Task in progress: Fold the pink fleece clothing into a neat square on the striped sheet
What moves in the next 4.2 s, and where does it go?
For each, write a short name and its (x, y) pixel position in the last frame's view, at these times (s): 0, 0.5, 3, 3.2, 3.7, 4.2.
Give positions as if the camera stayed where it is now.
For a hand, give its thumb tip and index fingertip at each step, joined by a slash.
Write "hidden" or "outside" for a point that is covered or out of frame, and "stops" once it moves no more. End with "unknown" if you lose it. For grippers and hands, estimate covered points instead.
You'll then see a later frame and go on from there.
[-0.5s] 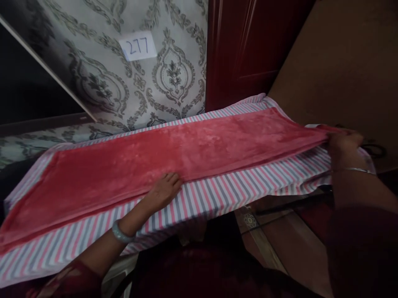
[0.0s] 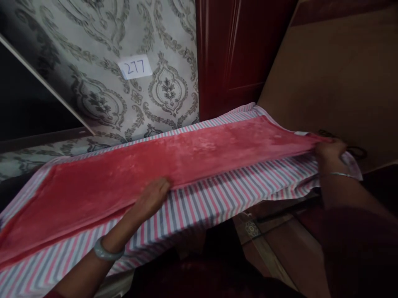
pink fleece garment: (169, 161) (173, 159) (191, 162) (191, 158) stops
left hand: (166, 189)/(172, 189) (182, 178)/(185, 180) (180, 132)/(176, 136) stops

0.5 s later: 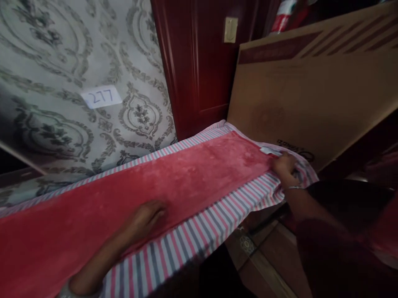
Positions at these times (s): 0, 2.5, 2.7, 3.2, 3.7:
pink fleece garment: (152, 190) (175, 185) (174, 182) stops
left hand: (164, 211)/(168, 212) (160, 156)/(156, 160) stops

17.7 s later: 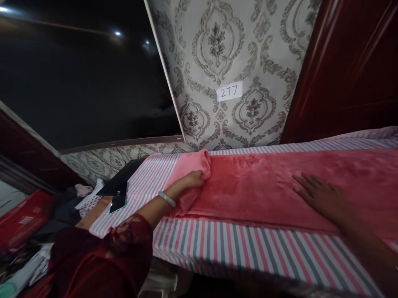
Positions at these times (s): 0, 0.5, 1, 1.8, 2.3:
pink fleece garment: (274, 186) (282, 187) stops
left hand: (201, 183)/(203, 176) (209, 179)/(211, 172) (216, 200)/(219, 182) (203, 208)/(208, 195) (191, 210)/(190, 195)
right hand: (297, 188)/(293, 177) (295, 187)/(292, 176) (296, 187)/(294, 176) (298, 188)/(296, 178) (279, 194)/(273, 185)

